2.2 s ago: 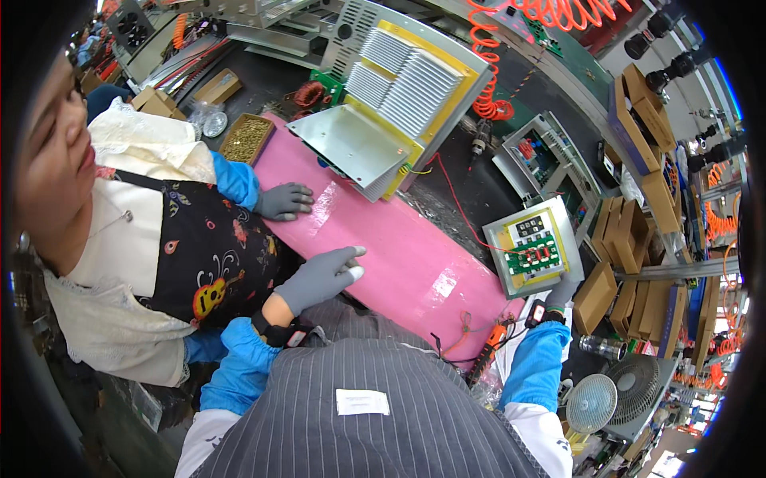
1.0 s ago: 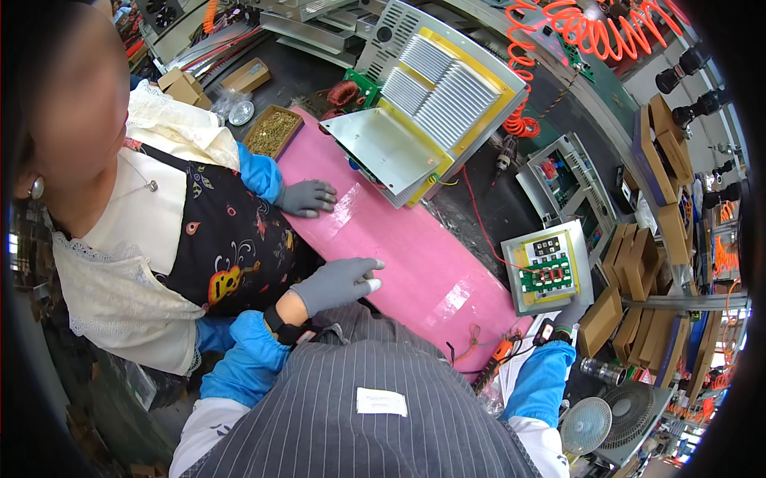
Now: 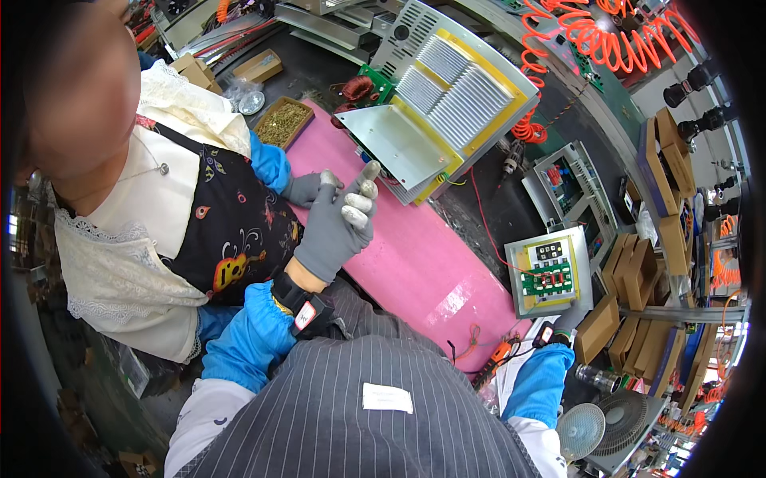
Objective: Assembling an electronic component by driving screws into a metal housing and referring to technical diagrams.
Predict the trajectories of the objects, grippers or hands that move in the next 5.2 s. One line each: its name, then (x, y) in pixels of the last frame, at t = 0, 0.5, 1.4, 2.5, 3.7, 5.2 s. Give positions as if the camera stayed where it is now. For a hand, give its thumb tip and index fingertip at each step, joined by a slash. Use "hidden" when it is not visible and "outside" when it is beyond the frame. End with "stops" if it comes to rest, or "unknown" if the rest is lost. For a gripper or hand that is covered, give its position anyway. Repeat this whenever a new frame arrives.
instruction sheet with green and yellow photos: (511, 373) (511, 373) (511, 373) (511, 373) (513, 359) (488, 329)
left hand: (331, 168)/(376, 164) (330, 167)/(374, 164) (399, 256)/(397, 246) (426, 298)/(429, 289) (530, 346)/(527, 342) (516, 333)/(513, 327)
right hand: (573, 300)/(578, 294) (576, 300)/(577, 295) (575, 299)/(573, 295) (480, 336)/(497, 329) (517, 389)/(518, 391) (528, 391)/(529, 391)

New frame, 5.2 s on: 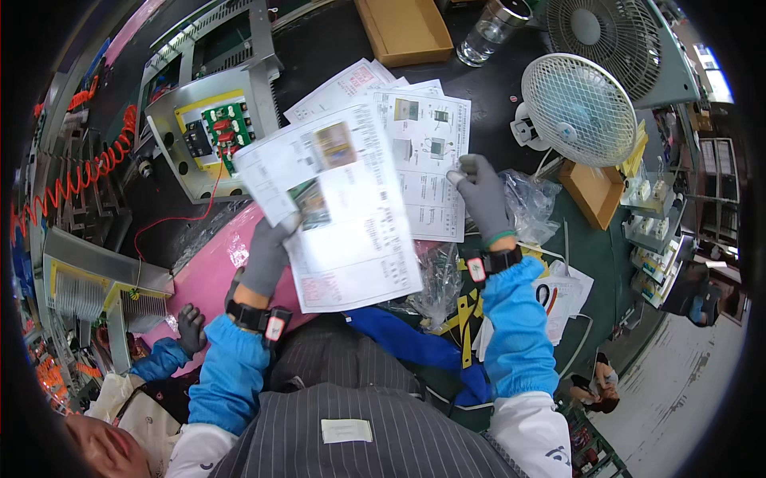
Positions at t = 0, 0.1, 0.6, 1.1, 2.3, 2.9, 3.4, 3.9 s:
instruction sheet with green and yellow photos: (335, 206) (317, 211) (298, 207) (362, 204) (335, 217) (355, 268) (345, 294) (332, 289)
instruction sheet with component diagrams: (425, 165) (418, 164) (414, 164) (445, 146) (434, 154) (414, 179) (408, 179) (406, 177)
left hand: (297, 216)/(304, 202) (283, 223)/(293, 206) (282, 227)/(294, 207) (289, 221)/(297, 212) (288, 220)/(294, 209) (314, 245)/(321, 232) (318, 258)/(325, 235) (309, 260)/(318, 237)
right hand: (448, 177)/(457, 166) (449, 173)/(473, 155) (442, 175)/(473, 152) (451, 176)/(466, 156) (477, 154)/(478, 145) (467, 163)/(457, 159) (458, 166)/(448, 162) (453, 188)/(445, 179)

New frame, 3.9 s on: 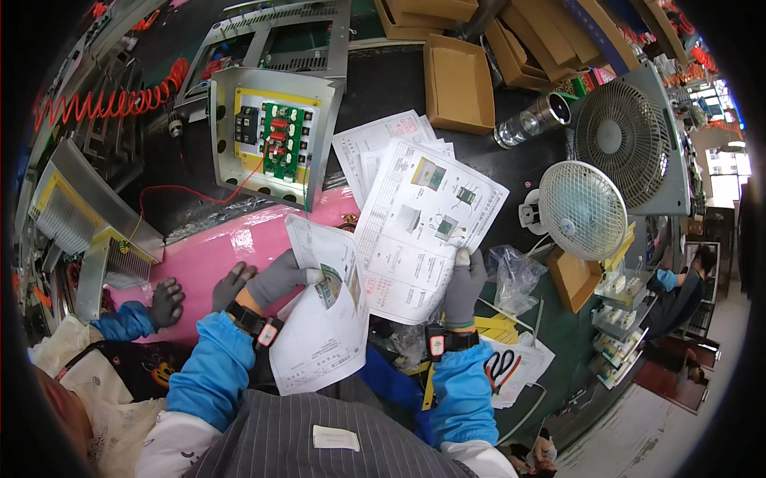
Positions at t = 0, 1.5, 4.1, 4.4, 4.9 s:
instruction sheet with green and yellow photos: (326, 308) (343, 295) (310, 248) (301, 243) (304, 238)
instruction sheet with component diagrams: (425, 229) (432, 210) (360, 267) (351, 255) (352, 261)
left hand: (321, 277)/(333, 258) (327, 278)/(332, 266) (295, 254)/(303, 236) (289, 254)/(295, 234) (287, 251)/(290, 232)
right hand: (463, 251)/(456, 240) (456, 248)/(450, 234) (395, 259)/(396, 248) (440, 229)/(471, 214) (439, 228)/(468, 216)

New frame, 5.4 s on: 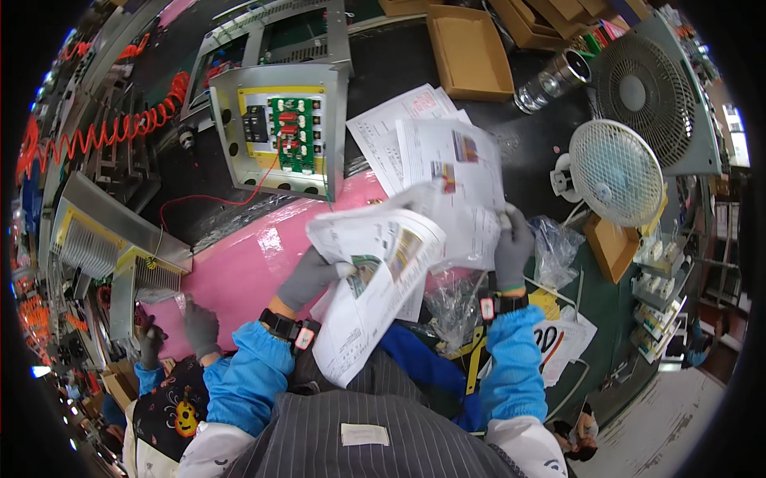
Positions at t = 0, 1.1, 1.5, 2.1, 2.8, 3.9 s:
instruction sheet with green and yellow photos: (371, 281) (309, 300) (303, 312) (305, 314) (369, 295) (455, 196)
instruction sheet with component diagrams: (409, 293) (361, 285) (344, 311) (342, 330) (426, 316) hidden
instruction sheet with two red photos: (452, 191) (371, 260) (350, 292) (350, 311) (371, 209) hidden
instruction sheet with dark frame drawings: hidden (448, 192) (456, 187) (455, 188) (447, 148) hidden
left hand: (348, 265)/(355, 240) (320, 273)/(328, 254) (307, 281)/(318, 278) (313, 287)/(327, 281) (327, 269)/(343, 252) (384, 175)/(376, 136)
right hand: (504, 218)/(504, 210) (484, 190)/(499, 174) (486, 182)/(503, 167) (501, 170)/(501, 161) (499, 133)/(504, 128) (462, 200)/(475, 194)

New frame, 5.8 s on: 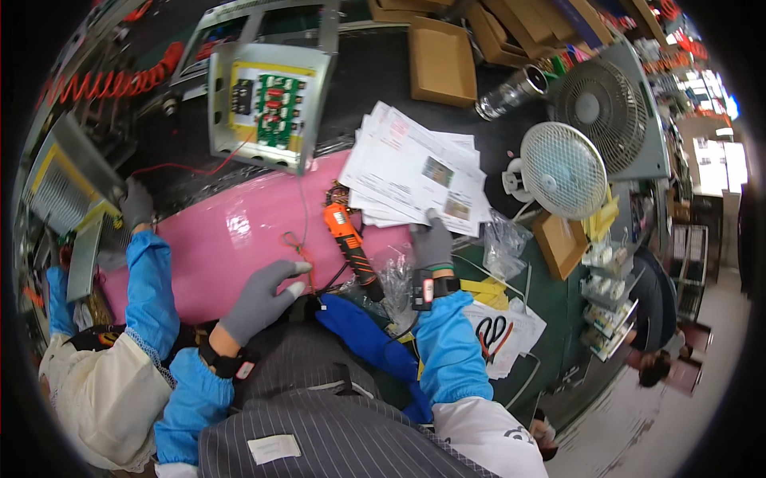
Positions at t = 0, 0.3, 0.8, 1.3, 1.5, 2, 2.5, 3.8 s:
metal housing with green circuit board: (269, 109) (269, 109) (269, 109) (269, 109) (269, 109) (269, 109) (269, 109) (271, 125)
instruction sheet with green and yellow photos: (419, 173) (420, 169) (420, 174) (422, 171) (419, 174) (410, 178) (427, 162) (373, 171)
left hand: (298, 287)/(305, 268) (310, 280)/(316, 261) (366, 238)/(379, 211) (386, 228)/(399, 201) (380, 214)/(392, 185) (393, 229)/(401, 209) (417, 235)/(433, 204) (264, 271)/(269, 251)
right hand: (419, 218)/(421, 212) (418, 230)/(407, 228) (476, 191)/(489, 173) (463, 198)/(476, 180) (467, 192)/(472, 182) (484, 199)/(484, 181) (488, 173)/(493, 152) (327, 101)/(329, 77)

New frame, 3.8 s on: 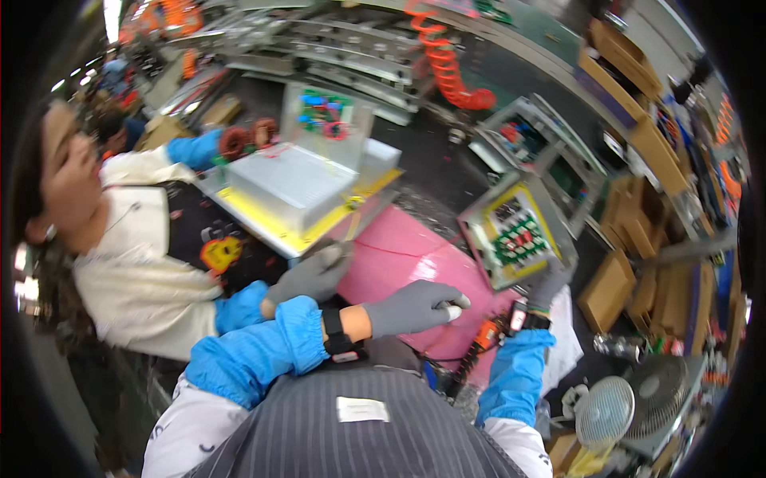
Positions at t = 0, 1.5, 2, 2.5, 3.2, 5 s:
metal housing with green circuit board: (517, 232) (490, 198) (489, 186) stops
left hand: (458, 315)/(465, 306) (414, 301)/(426, 287) (432, 306)/(445, 289) (451, 306)/(460, 285) (437, 318)/(448, 298) (410, 188)/(421, 181)
right hand: (552, 255)/(565, 243) (503, 188)/(533, 183) (502, 175)/(533, 165) (502, 176)/(533, 165) (511, 182)/(540, 177) (506, 176)/(536, 172)

